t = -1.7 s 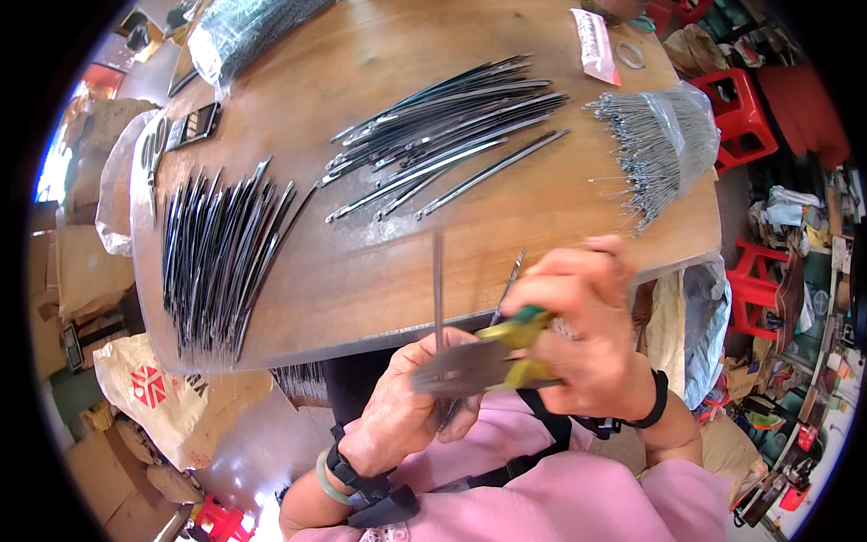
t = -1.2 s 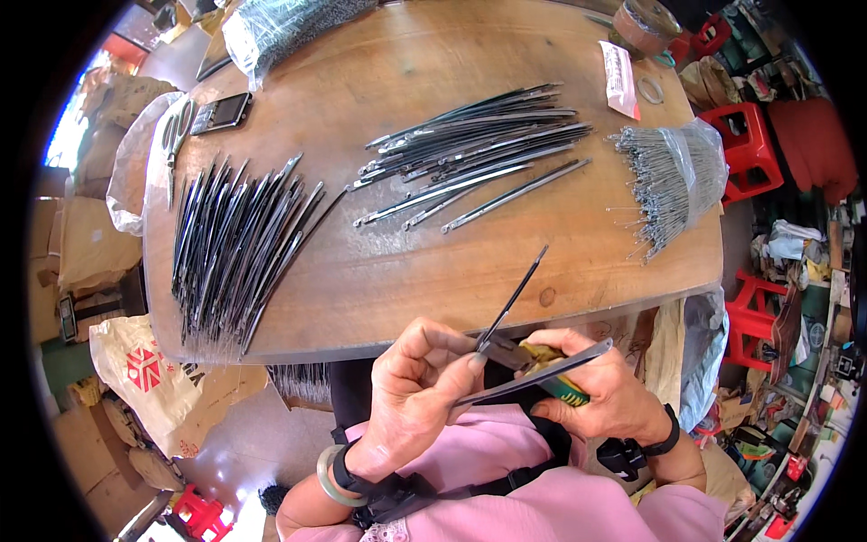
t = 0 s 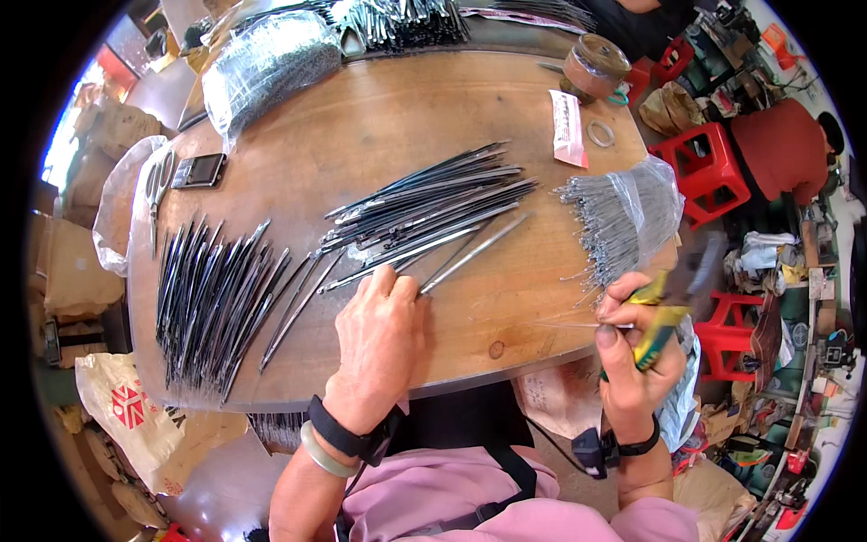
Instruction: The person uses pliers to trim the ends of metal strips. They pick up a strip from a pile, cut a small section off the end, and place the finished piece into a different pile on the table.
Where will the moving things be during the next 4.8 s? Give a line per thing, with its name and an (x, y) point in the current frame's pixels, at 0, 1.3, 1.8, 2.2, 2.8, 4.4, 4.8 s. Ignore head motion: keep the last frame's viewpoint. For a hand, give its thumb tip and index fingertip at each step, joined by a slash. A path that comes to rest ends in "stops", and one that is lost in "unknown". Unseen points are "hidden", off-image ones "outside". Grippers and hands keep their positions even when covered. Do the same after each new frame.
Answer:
yellow-green pliers: (669, 301) (467, 361) (449, 395) (489, 392) (449, 362) (668, 307) (617, 305)
hinged dark metal strip: (461, 262) (397, 375) (439, 361) (448, 399) (346, 340) (275, 321) (275, 321)
hinged dark metal strip: hidden hidden hidden hidden hidden (353, 322) (363, 355)
thin silver wire: (576, 325) (454, 402) hidden hidden hidden hidden hidden
thin silver wire: hidden hidden hidden hidden hidden (544, 334) (512, 392)
left hand: (417, 304)/(411, 299) (434, 439)/(435, 434) (450, 406)/(459, 409) (423, 401)/(427, 401) (319, 350)/(319, 351) (329, 379)/(340, 363) (414, 402)/(421, 384)
right hand: (597, 334)/(612, 316) (496, 393)/(496, 368) (489, 403)/(483, 391) (493, 450)/(496, 407) (458, 412)/(461, 375) (634, 334)/(634, 326) (601, 359)/(596, 345)

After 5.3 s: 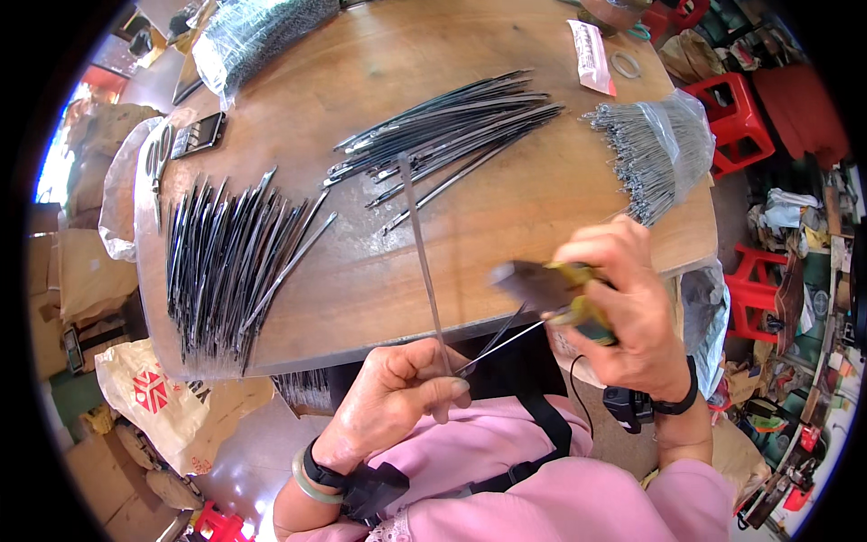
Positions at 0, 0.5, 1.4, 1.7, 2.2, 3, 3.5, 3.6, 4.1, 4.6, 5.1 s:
yellow-green pliers: (562, 291) (491, 329) (499, 356) (515, 307) (586, 191) (650, 251) (558, 290) (516, 293) (485, 324) (519, 315) (516, 354)
hinged dark metal strip: (431, 301) (473, 301) (486, 348) (373, 300) (296, 264) stops
hinged dark metal strip: (447, 184) (447, 184) (447, 184) (447, 184) (448, 183) (408, 298) (429, 295) (431, 296) (487, 393) (493, 360) (471, 354)
thin silver wire: (507, 341) (476, 370) hidden hidden hidden hidden hidden hidden hidden hidden hidden
thin silver wire: hidden hidden hidden hidden hidden hidden (503, 340) (489, 342) (476, 358) hidden hidden
left hand: (460, 386)/(465, 378) (457, 367)/(477, 345) (437, 343)/(443, 342) (327, 309)/(330, 314) (392, 240)/(389, 214) (419, 360)/(439, 315) (459, 377)/(463, 368) (458, 379)/(463, 371) (465, 367)/(478, 356) (466, 349)/(474, 345) (445, 349)/(435, 344)
right hand: (565, 326)/(567, 297) (541, 347)/(530, 329) (510, 397)/(518, 367) (534, 345)/(538, 310) (614, 230)/(624, 215) (659, 301)/(644, 289) (561, 327)/(565, 298) (549, 328)/(551, 299) (526, 338)/(520, 324) (540, 327)/(539, 311) (526, 396)/(514, 358)

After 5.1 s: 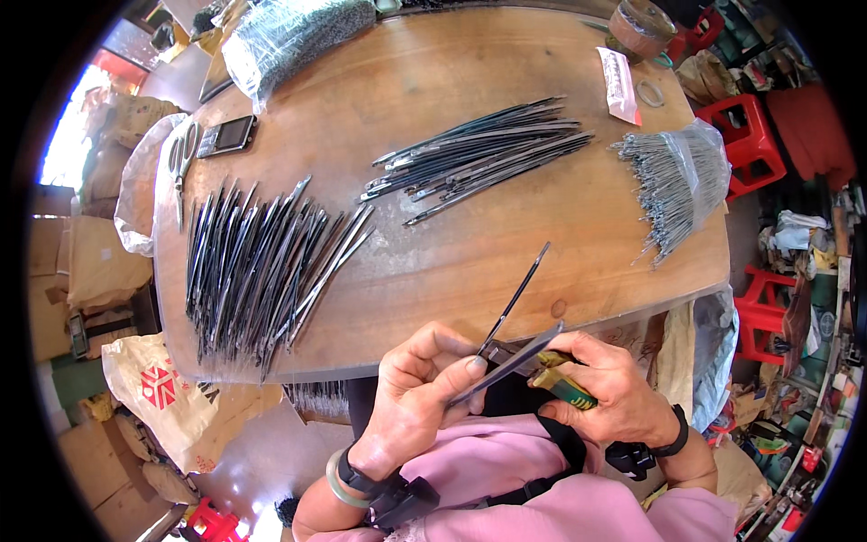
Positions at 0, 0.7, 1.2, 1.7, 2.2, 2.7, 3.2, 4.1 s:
yellow-green pliers: (542, 371) (605, 309) (633, 250) (714, 270) (716, 282) (538, 315) (522, 345) (525, 368)
hinged dark metal strip: (501, 370) (288, 316) (348, 285) stops
hinged dark metal strip: hidden hidden (489, 197) (437, 219) (421, 318) (474, 329) (508, 318) (515, 371)
thin silver wire: hidden hidden hidden (600, 264) (570, 358) (516, 361) (507, 387) hidden
left hand: (480, 364)/(469, 359) (345, 320)/(340, 321) (426, 253)/(418, 219) (352, 279)/(358, 272) (477, 386)/(486, 368) (486, 402)/(490, 399) (500, 378)/(514, 365) (471, 360)/(478, 359)
right hand: (549, 411)/(541, 375) (600, 346)/(605, 315) (661, 277)/(669, 264) (676, 294)/(681, 289) (672, 334)/(675, 313) (558, 345)/(566, 323) (564, 361)/(555, 345) (534, 408)/(531, 377)

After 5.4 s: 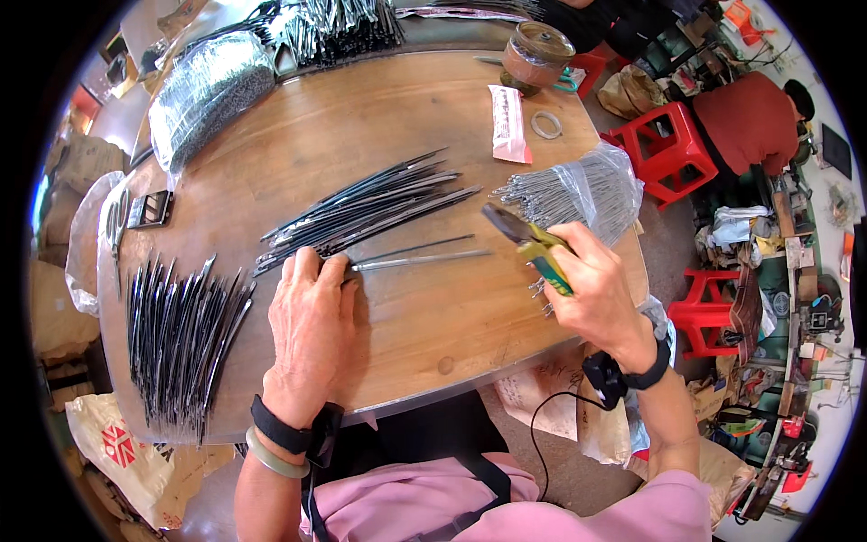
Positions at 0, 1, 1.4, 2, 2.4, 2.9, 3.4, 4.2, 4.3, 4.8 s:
yellow-green pliers: (532, 244) (611, 296) (605, 308) (425, 372) (403, 387) (396, 404) (411, 389) (477, 311) (474, 314) (455, 314)
hinged dark metal strip: (413, 257) (306, 358) (293, 394) (346, 388) (333, 375) (371, 459) (344, 402) (366, 413) (370, 415) (353, 419)
thin silver wire: hidden (481, 358) (439, 410) (410, 414) (395, 426) (393, 443) (385, 416) (404, 417) (406, 418) (418, 418)
left hand: (346, 288)/(342, 268) (302, 430)/(314, 374) (363, 442)/(366, 414) (387, 453)/(389, 443) (383, 454)/(384, 452) (375, 439)/(391, 432) (374, 422)/(391, 428) (414, 436)/(433, 441) (418, 436)/(437, 438) (398, 427)/(413, 435)
right hand: (551, 276)/(548, 259) (577, 344)/(575, 331) (580, 359)/(572, 344) (454, 403)/(444, 381) (437, 412)/(427, 395) (437, 422)/(424, 407) (432, 409)/(426, 389) (462, 366)/(447, 354) (456, 361)/(446, 354) (435, 357)/(434, 355)

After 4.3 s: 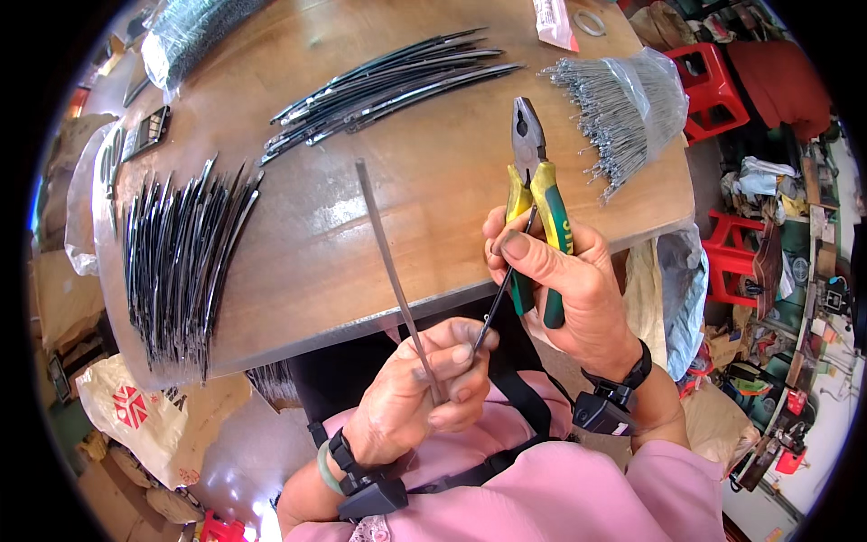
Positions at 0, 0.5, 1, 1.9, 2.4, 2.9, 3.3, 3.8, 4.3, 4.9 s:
yellow-green pliers: (534, 184) (508, 187) (501, 189) (508, 200) (483, 332) (509, 263) (577, 140) (683, 199) (632, 201) (628, 207)
hinged dark metal strip: (406, 309) (386, 317) (387, 320) (389, 309) (466, 355) (292, 277) (250, 230) (265, 256) stops
hinged dark metal strip: hidden hidden hidden hidden hidden hidden hidden hidden (307, 291) (341, 310)
small bunch of dark metal strips: hidden hidden hidden hidden hidden hidden hidden (427, 107) (408, 124) (408, 124)
thin silver wire: hidden hidden hidden hidden hidden hidden hidden (545, 221) (518, 262) (486, 310)
left hand: (462, 340)/(484, 343) (435, 331)/(453, 342) (431, 329)/(449, 335) (424, 336)/(437, 336) (403, 335)/(406, 322) (262, 308)/(269, 304) (226, 280)/(211, 246) (385, 146)/(375, 135) (287, 321)/(294, 325) (410, 362)/(405, 357)
right hand: (512, 241)/(498, 234) (485, 239)/(480, 239) (482, 240)/(475, 239) (490, 273)/(496, 250) (496, 385)/(481, 336) (527, 303)/(525, 259) (614, 171)/(613, 155) (617, 235)/(629, 230) (635, 241)/(625, 226) (558, 273)/(567, 248)

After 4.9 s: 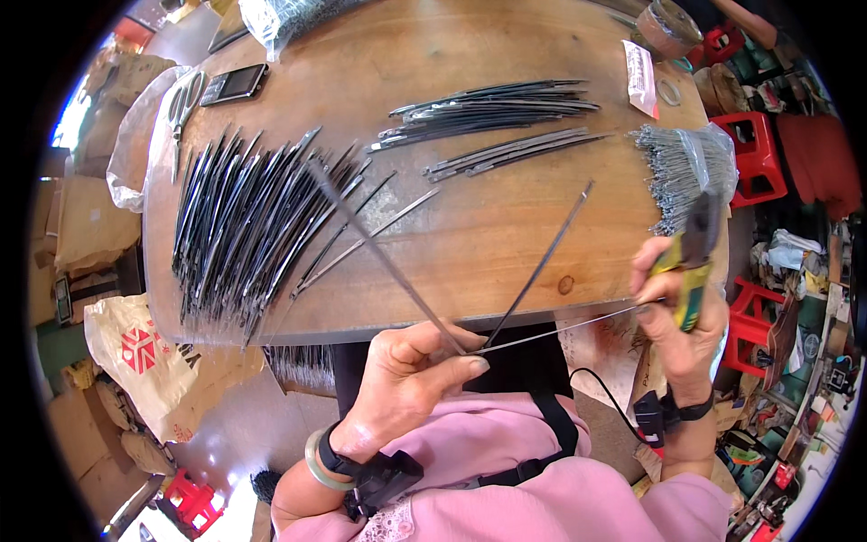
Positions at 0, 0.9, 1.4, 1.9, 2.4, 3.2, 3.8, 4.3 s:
yellow-green pliers: (688, 264) (536, 299) (520, 322) (553, 345) (505, 308) (627, 224) (739, 240) (745, 268)
hinged dark metal strip: (423, 306) (460, 293) (503, 297) (548, 366) (434, 267) hidden hidden (343, 240)
hinged dark metal strip: hidden hidden hidden hidden hidden hidden (499, 158) (454, 212)
thin silver wire: (562, 329) (510, 346) hidden hidden hidden hidden hidden hidden
left hand: (480, 365)/(475, 361) (481, 378)/(488, 370) (520, 351)/(525, 354) (497, 338)/(494, 335) (390, 284)/(387, 288) (389, 238)/(382, 191) (436, 192)/(431, 191) (404, 285)/(402, 263)
right hand: (627, 308)/(637, 289) (561, 330)/(562, 306) (555, 345)/(556, 329) (550, 396)/(551, 353) (515, 365)/(514, 327) (656, 247)/(659, 233) (723, 258)/(738, 242) (717, 297)/(713, 282)

